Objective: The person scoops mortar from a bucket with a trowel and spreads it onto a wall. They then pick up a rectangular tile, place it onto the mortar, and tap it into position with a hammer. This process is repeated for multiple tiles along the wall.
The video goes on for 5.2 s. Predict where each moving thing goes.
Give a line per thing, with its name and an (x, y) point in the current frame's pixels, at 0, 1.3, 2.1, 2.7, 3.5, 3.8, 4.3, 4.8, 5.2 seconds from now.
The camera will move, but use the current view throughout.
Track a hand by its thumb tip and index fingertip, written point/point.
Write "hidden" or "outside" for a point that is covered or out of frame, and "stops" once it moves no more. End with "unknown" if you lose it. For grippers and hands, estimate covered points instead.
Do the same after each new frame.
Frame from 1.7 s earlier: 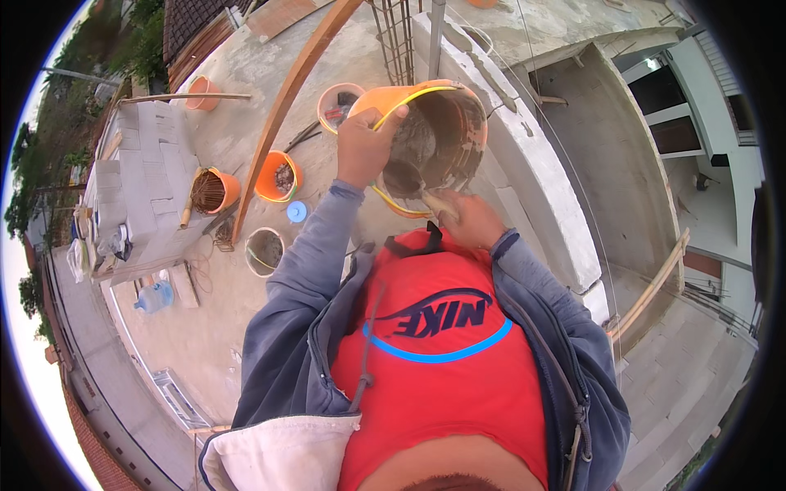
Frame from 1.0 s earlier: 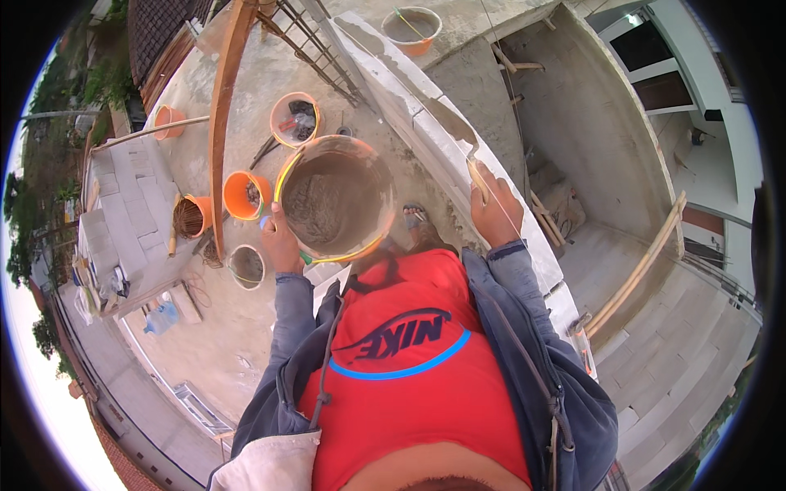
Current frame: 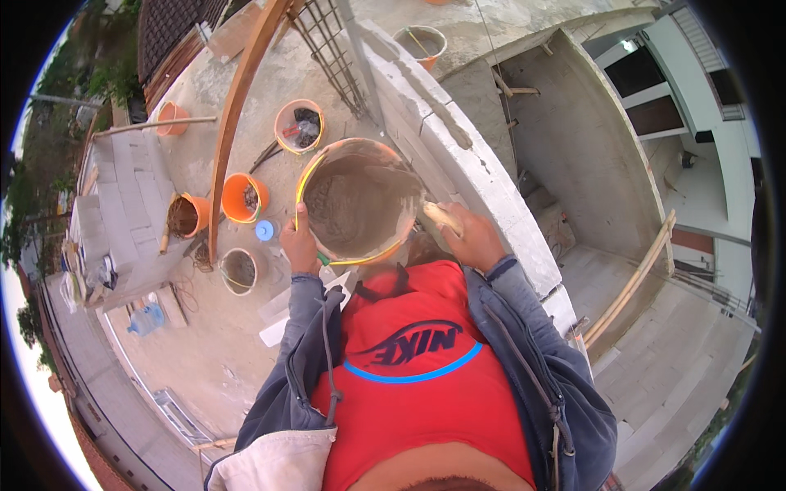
orange mortar bucket with yellow handle: (357, 203) (379, 200) (356, 205) stops
trowel with wooden handle: (424, 206) (352, 190) stops
long white rectangular block: hidden (316, 304) (311, 314) (329, 334) (279, 261) (329, 274) (419, 220) (531, 71) (442, 57)
left hand: (299, 203)/(309, 226) (383, 222)/(383, 222) (325, 296)/(317, 326) (313, 350)/(315, 343) (297, 280)/(309, 259) (252, 291)/(256, 273) (349, 179)/(408, 155) (560, 73)/(507, 53) (462, 27)/(418, 50)
right hand: (444, 226)/(443, 206) (444, 279)/(445, 267) (430, 277)/(430, 266) (342, 308)/(353, 320) (309, 292)/(272, 265) (329, 311)/(286, 285) (464, 357)/(441, 283) (575, 121)/(576, 42) (460, 78)/(460, 32)

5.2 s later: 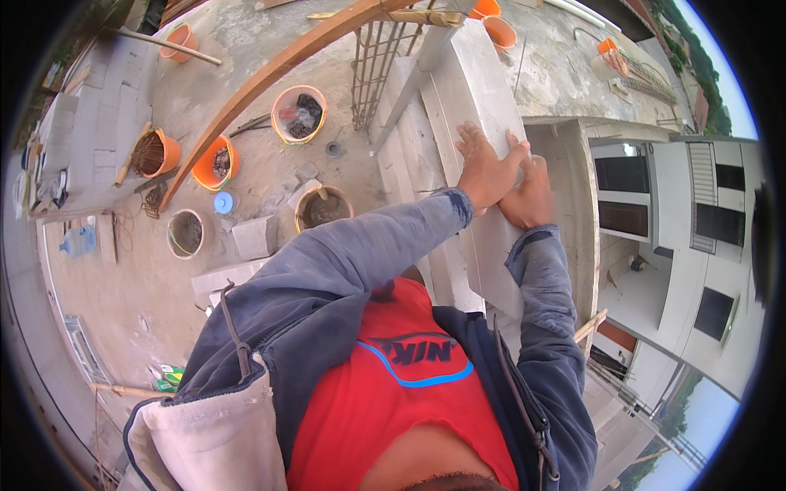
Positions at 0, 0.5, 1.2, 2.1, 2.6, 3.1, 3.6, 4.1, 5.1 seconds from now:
long white rectangular block: (485, 153) (458, 146) (460, 156) (461, 162) (466, 156) (460, 154) (468, 204) (473, 200) (446, 144)
left hand: (524, 146)/(465, 131) (397, 195)/(370, 154) (239, 222)/(233, 212) (264, 260)/(251, 254) (265, 282)/(254, 281) (273, 181)/(262, 167) (324, 293)/(314, 286) (349, 241)/(340, 233) (465, 137)/(450, 122)
right hand: (491, 183)/(514, 138) (459, 168)/(479, 121) (455, 158)/(474, 114) (458, 146)/(478, 105) (472, 135)/(492, 108) (461, 153)/(491, 116) (473, 233)/(489, 190) (471, 232)/(488, 188) (450, 322)/(459, 307)

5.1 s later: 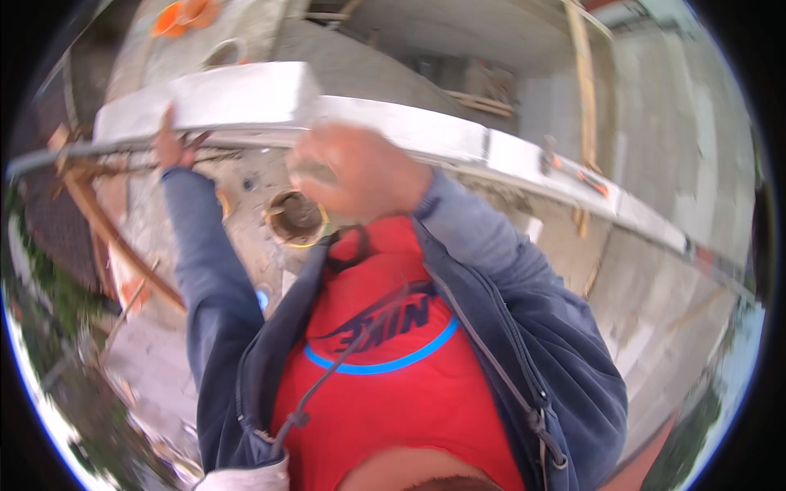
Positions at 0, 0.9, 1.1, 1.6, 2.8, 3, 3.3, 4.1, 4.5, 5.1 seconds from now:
long white rectangular block: (209, 101) (234, 88) (244, 78) (243, 83) (240, 87) (260, 90) (263, 85) (246, 89) (227, 94) (227, 94)
hammer with orange and grey handle: (572, 171) (567, 194) (519, 221) outside (140, 37) outside (259, 65) (383, 56) (443, 21) (468, 142)
left hand: (185, 94)/(190, 95) (199, 89)/(188, 101) (209, 77)/(189, 102) (216, 85)/(190, 111) (210, 86)/(190, 109) (210, 86)/(190, 113) (209, 80)/(187, 111) (255, 102)/(236, 120) (279, 115)/(279, 120) (132, 125)/(142, 123)
right hand: (314, 176)/(303, 157) (564, 200)/(572, 197) (527, 220)/(525, 230) outside (155, 38)/(134, 32) (224, 17)/outside (314, 73)/(281, 44) (395, 63)/(386, 45) (474, 59)/(453, 22) (511, 197)/(519, 195)

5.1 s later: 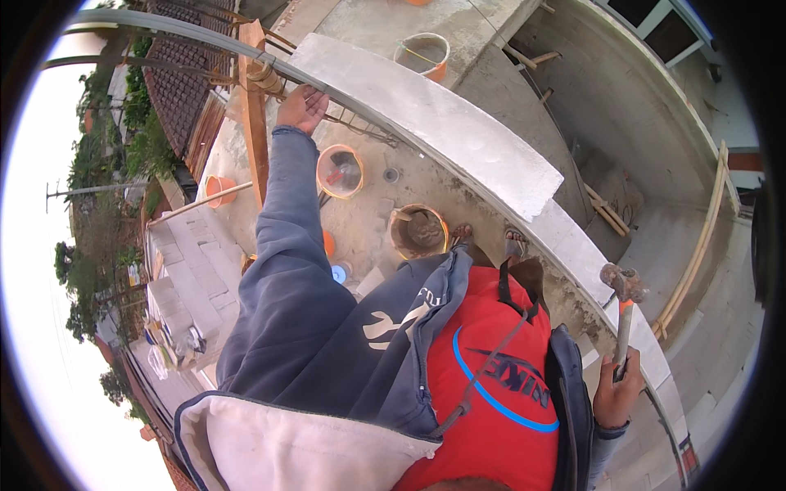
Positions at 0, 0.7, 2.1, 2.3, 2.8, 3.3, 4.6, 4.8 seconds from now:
long white rectangular block: (436, 123) (436, 123) (436, 123) (436, 123) (436, 123) (436, 123) (466, 137) (446, 132)
hammer with orange and grey handle: (623, 331) (581, 279) (581, 258) (581, 258) (581, 258) (581, 258) (576, 256) (589, 247)
left hand: (304, 82)/(315, 85) (298, 79)/(294, 79) (301, 73)/(312, 78) (303, 74)/(312, 80) (298, 76)/(307, 78) (298, 80)/(309, 82) (474, 144)/(420, 144) (464, 136)/(416, 138)
right hand: (613, 357)/(617, 358) (576, 291)/(589, 287) (317, 93)/(320, 87) (318, 94)/(322, 88) (315, 92)/(319, 89) (316, 93)/(320, 91) (592, 282)/(596, 268) (606, 272)/(612, 254)

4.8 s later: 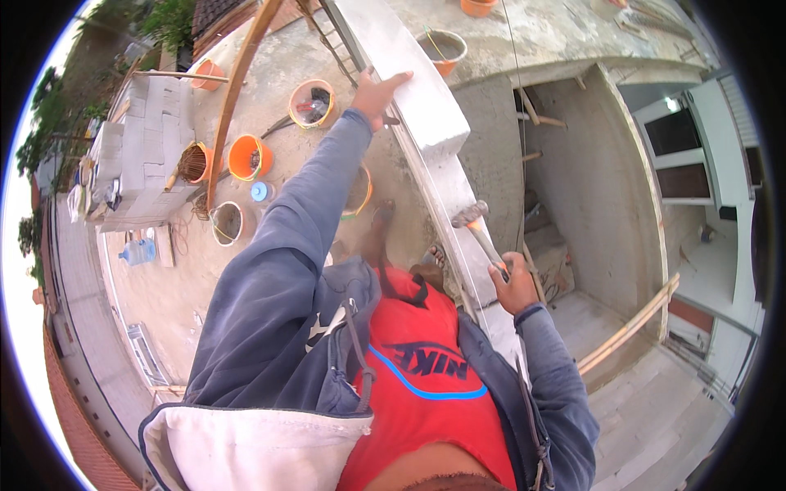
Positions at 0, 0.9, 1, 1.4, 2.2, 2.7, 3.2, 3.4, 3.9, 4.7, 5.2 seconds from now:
long white rectangular block: (405, 76) (406, 70) (403, 69) (404, 68) (401, 64) (402, 68) (406, 68) (403, 67) (418, 67) (413, 62) (408, 73)
hammer with orange and grey handle: (489, 248) (562, 211) (558, 231) (530, 265) (482, 208) (469, 185) (458, 195) (464, 170) outside outside (467, 28)
left hand: (413, 74)/(380, 70) (398, 59)/(375, 49) (398, 63)/(370, 51) (399, 63)/(367, 47) (390, 51)/(361, 40) (388, 50)/(364, 34) (387, 49)/(368, 31) (387, 54)/(366, 34) (398, 55)/(366, 33) (391, 36)/(355, 20) (385, 34)/(355, 21)
right hand: (495, 270)/(507, 260) (565, 250)/(574, 216) (556, 269)/(568, 238) (502, 297)/(528, 273) (460, 227)/(490, 200) (445, 199)/(461, 159) (440, 215)/(458, 172) (451, 189)/(466, 149) (407, 1)/outside outside (451, 29)/outside

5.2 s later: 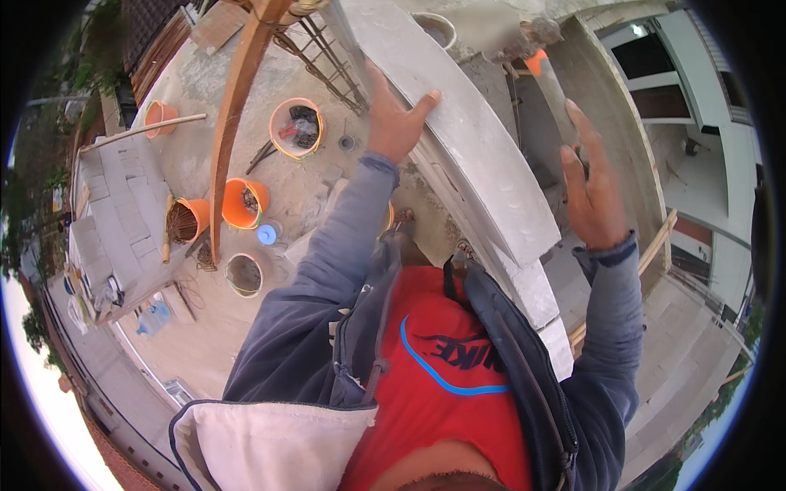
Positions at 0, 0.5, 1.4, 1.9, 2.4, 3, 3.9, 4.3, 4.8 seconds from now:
hammer with orange and grey handle: (559, 110) (594, 268) (569, 249) (571, 250) (620, 279) (568, 401) (564, 407) (575, 402) (566, 414)
left hand: (436, 96)/(373, 65) (426, 91)/(371, 57) (419, 85)/(370, 50) (426, 89)/(369, 55) (430, 87)/(372, 56) (425, 187)/(397, 167) (318, 281)/(311, 271) (377, 371)/(374, 362) (382, 356)/(374, 350)
right hand: (571, 153)/(574, 107) (558, 291)/(570, 261) (558, 232)/(549, 228) (557, 237)/(550, 229) (577, 259)/(591, 226) (543, 398)/(547, 388) (557, 399)/(563, 400) (570, 395)/(577, 390) (491, 378)/(491, 369)

